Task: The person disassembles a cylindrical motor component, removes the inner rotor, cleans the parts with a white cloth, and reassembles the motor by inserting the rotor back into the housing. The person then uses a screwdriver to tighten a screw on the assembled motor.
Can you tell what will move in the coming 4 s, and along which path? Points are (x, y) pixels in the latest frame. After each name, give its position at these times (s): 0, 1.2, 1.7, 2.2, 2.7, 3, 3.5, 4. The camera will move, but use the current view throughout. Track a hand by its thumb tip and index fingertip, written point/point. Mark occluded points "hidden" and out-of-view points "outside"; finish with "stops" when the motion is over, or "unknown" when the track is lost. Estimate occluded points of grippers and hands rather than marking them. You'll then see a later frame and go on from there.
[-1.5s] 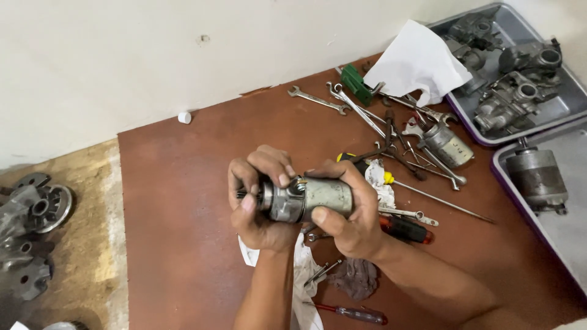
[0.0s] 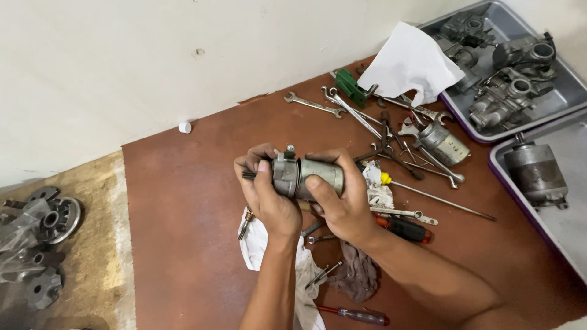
silver cylindrical starter motor: (301, 179) (299, 178) (290, 170) (274, 174) (281, 161) (287, 169) (296, 179) (296, 184)
left hand: (263, 162)/(258, 171) (262, 161)/(258, 173) (234, 150)/(254, 149) (237, 151)/(248, 156) (225, 147)/(254, 141) (257, 152)/(254, 141) (264, 162)/(254, 166) (262, 175)/(251, 177)
right hand: (309, 177)/(309, 159) (294, 194)/(298, 158) (317, 168)/(295, 130) (297, 209)/(282, 155) (292, 186)/(292, 137) (289, 196)/(297, 150) (296, 206)/(305, 160) (301, 207)/(304, 166)

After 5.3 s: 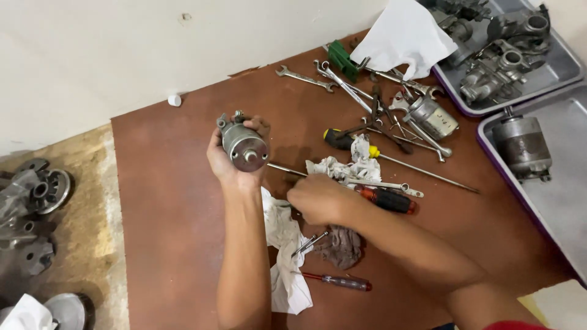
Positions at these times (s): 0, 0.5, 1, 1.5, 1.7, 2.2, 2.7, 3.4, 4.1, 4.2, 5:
silver cylindrical starter motor: (243, 145) (238, 147) (211, 144) (161, 144) (143, 146) (185, 137) (231, 132) (226, 141) (249, 169) (253, 173) (263, 181)
long silver bolt: (304, 247) (304, 247) (304, 247) (304, 247) (304, 247) (298, 232) (264, 183) (260, 187) (277, 190) (280, 193) (293, 198)
left hand: (223, 120)/(231, 121) (214, 123)/(225, 122) (187, 119)/(199, 108) (138, 128)/(152, 101) (120, 134)/(131, 103) (151, 119)/(157, 109) (194, 123)/(202, 110) (188, 132)/(199, 128) (213, 154)/(218, 161) (219, 157)/(223, 165) (238, 162)/(233, 168)
right hand: (309, 208)/(312, 207) (304, 207)/(308, 209) (323, 176)/(319, 175) (321, 221)/(321, 219) (313, 229)/(313, 224) (314, 228)/(306, 218) (287, 185)/(294, 193) (276, 182)/(292, 199) (282, 195)/(282, 190) (285, 193)/(284, 192) (290, 199)/(292, 194)

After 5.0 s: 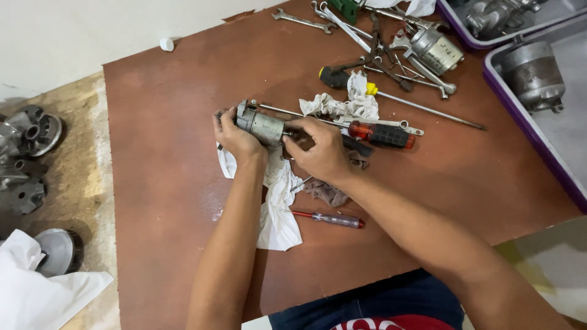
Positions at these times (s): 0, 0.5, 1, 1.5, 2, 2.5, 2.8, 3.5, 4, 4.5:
silver cylindrical starter motor: (260, 126) (265, 127) (264, 126) (264, 126) (264, 127) (266, 128) (265, 129) (264, 128) (269, 127) (272, 126)
left hand: (235, 105)/(230, 111) (242, 105)/(237, 113) (243, 105)/(237, 112) (233, 105)/(235, 115) (233, 107)/(244, 110) stops
right hand: (285, 136)/(287, 130) (291, 137)/(289, 137) (290, 137)/(290, 139) (290, 137)/(290, 138) (291, 136)/(291, 139) (287, 141)/(289, 142) (286, 144)/(291, 143) (290, 145)/(289, 133) (297, 141)/(299, 140) (296, 143)/(299, 141)

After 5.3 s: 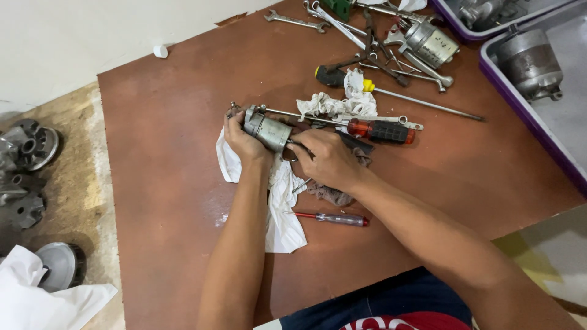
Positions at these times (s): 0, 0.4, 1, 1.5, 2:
left hand: (237, 113)/(235, 117) (237, 113)/(236, 119) (236, 113)/(236, 118) (245, 113)/(250, 113) (248, 117)/(255, 107)
right hand: (292, 145)/(292, 141) (290, 146)/(294, 146) (288, 146)/(292, 144) (277, 159)/(287, 123) (285, 153)/(294, 130)

